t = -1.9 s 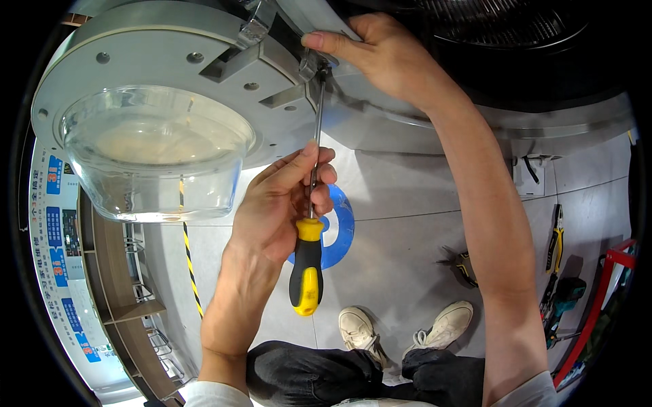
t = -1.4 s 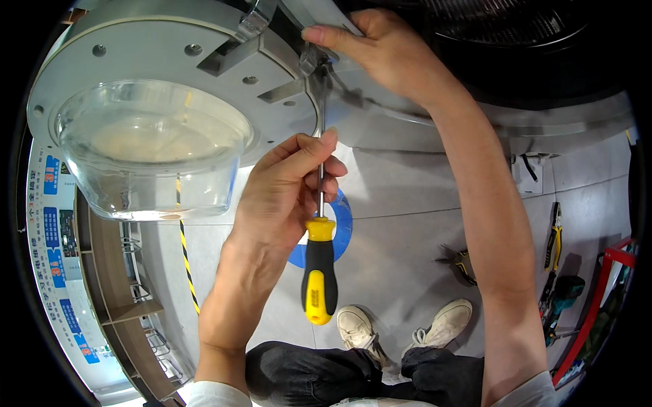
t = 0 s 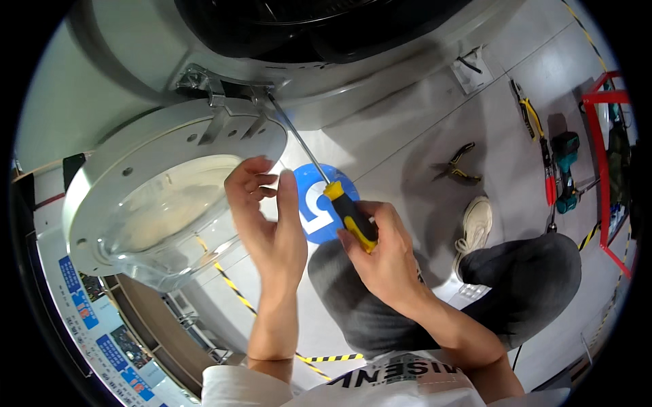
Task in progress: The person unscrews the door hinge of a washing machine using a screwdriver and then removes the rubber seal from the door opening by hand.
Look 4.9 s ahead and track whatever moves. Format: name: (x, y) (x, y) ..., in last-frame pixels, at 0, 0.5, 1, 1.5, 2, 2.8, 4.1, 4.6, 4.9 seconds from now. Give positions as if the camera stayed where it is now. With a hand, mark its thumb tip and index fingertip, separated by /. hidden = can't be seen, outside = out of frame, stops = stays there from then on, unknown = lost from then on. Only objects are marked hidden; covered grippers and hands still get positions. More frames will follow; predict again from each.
yellow and black screwdriver: (334, 191) (333, 178) (332, 181) (326, 183) (323, 184) (334, 180) (332, 178) (328, 180) (326, 185)
left hand: (281, 175)/(263, 160) (287, 88)/(281, 80) (297, 74)/(273, 56) (296, 72)/(268, 60) (297, 74)/(270, 62) (295, 73)/(267, 66) stops
right hand: (347, 232)/(363, 208) (344, 217)/(361, 191) (340, 227)/(360, 204) (333, 230)/(355, 205) (331, 224)/(352, 206) (344, 210)/(351, 199) (338, 213)/(354, 196) (341, 204)/(342, 205) (347, 202)/(334, 221)

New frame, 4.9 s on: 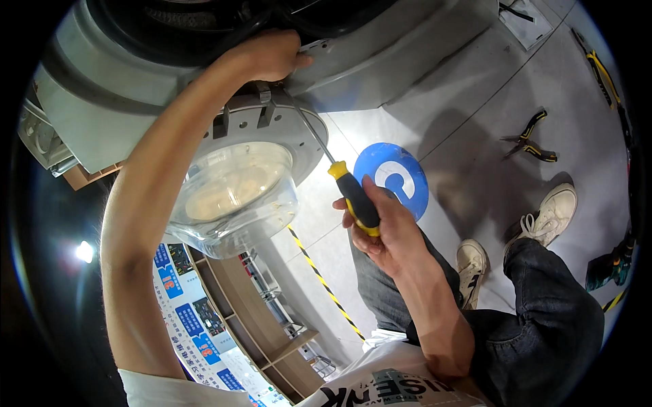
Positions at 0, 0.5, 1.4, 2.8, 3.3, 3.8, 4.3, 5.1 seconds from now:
yellow and black screwdriver: (338, 170) (347, 163) (345, 160) (345, 166) (350, 159) (345, 164) (336, 169) (350, 162)
right hand: (360, 187)/(350, 206) (381, 175)/(374, 181) (364, 197)/(374, 189) (363, 195)/(366, 196) (386, 179)/(373, 193) (381, 174)/(360, 203) (362, 188)/(349, 206) (385, 183)/(371, 183)

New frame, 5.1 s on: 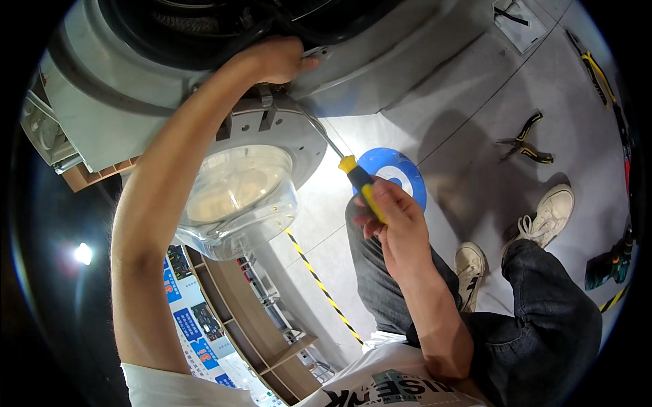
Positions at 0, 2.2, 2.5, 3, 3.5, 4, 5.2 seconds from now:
yellow and black screwdriver: (348, 164) (330, 172) (336, 171) (337, 171) (325, 172) (329, 175) (333, 176)
right hand: (382, 184)/(368, 184) (342, 176)/(334, 188) (328, 186)/(339, 189) (331, 168)/(335, 181) (325, 160)/(319, 174) (308, 150)/(322, 165) (315, 129)/(305, 149)

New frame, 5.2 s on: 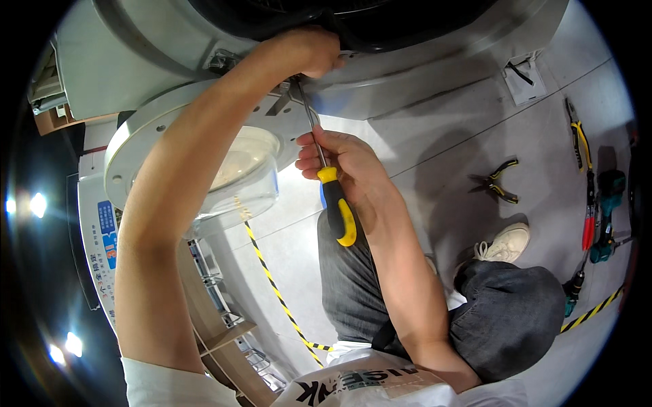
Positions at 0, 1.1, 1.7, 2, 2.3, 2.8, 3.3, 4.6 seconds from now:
yellow and black screwdriver: (328, 175) (332, 179) (337, 184) (342, 181) (342, 181) (339, 180) (329, 183) (328, 181)
left hand: (345, 64)/(313, 60) (352, 209)/(343, 218) (356, 195)/(360, 196) (357, 189)/(360, 197) (327, 155)/(357, 163) (324, 143)/(343, 151) (316, 136)/(333, 145) (319, 115)/(330, 131)
right hand: (321, 125)/(306, 142) (313, 125)/(305, 141) (366, 214)/(380, 190) (347, 239)/(364, 204) (374, 220)/(348, 215) (371, 216)/(349, 217) (358, 218)/(332, 225) (345, 208)/(332, 214)

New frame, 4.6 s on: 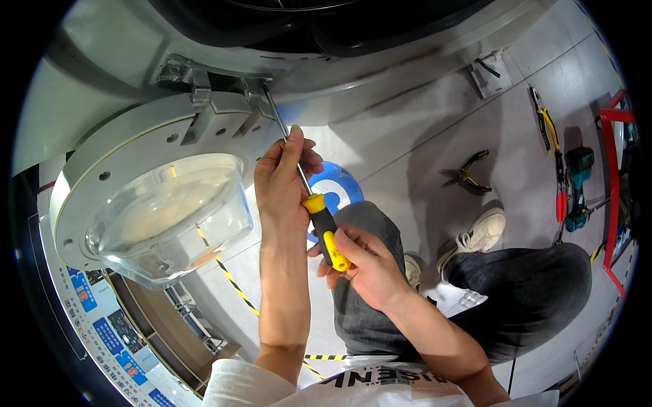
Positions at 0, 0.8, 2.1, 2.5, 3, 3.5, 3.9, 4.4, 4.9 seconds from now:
yellow and black screwdriver: (314, 205) (354, 236) (297, 230) (294, 223) (294, 222) (292, 226) (285, 235) (286, 230) (263, 239)
left hand: (295, 129)/(308, 146) (325, 170)/(354, 189) (241, 155)/(282, 172) (231, 144)/(272, 160) (234, 146)/(272, 161) (228, 146)/(262, 161) (215, 143)/(256, 152) (256, 249)/(333, 225) (247, 265)/(300, 264)
right hand: (339, 232)/(323, 239) (346, 266)/(354, 267) (217, 67)/(227, 51) (212, 65)/(225, 51) (209, 70)/(228, 54) (211, 68)/(229, 53) (217, 112)/(252, 126) (213, 114)/(221, 129) (264, 68)/(273, 45)

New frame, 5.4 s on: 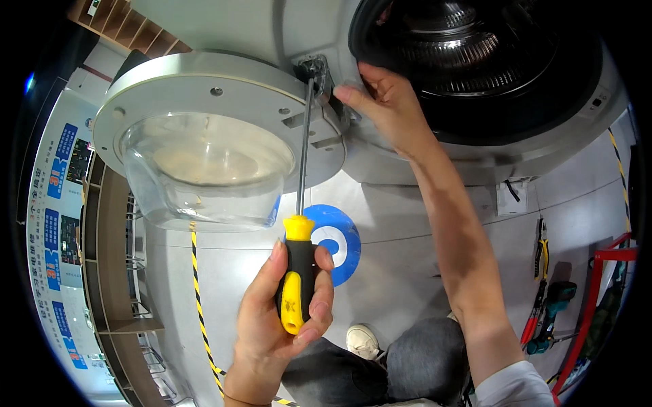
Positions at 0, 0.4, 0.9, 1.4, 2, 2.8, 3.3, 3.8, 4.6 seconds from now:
yellow and black screwdriver: (298, 227) (296, 235) (298, 233) (294, 226) (299, 225) (300, 221) (303, 224) (296, 223) (326, 224)
left hand: (267, 244)/(320, 262) (263, 250)/(319, 269) (270, 262)/(319, 258) (284, 225)/(320, 235) (324, 216)/(313, 223) (310, 150)/(309, 177) (305, 133)/(323, 154) (324, 125)/(316, 147) (326, 118)/(322, 134)
right hand: (341, 88)/(339, 70) (321, 72)/(322, 79) (320, 68)/(317, 80) (320, 72)/(317, 75) (319, 72)/(316, 76) (321, 70)/(318, 76) (319, 72)/(319, 76) (303, 82)/(321, 77) (300, 287)/(327, 245)

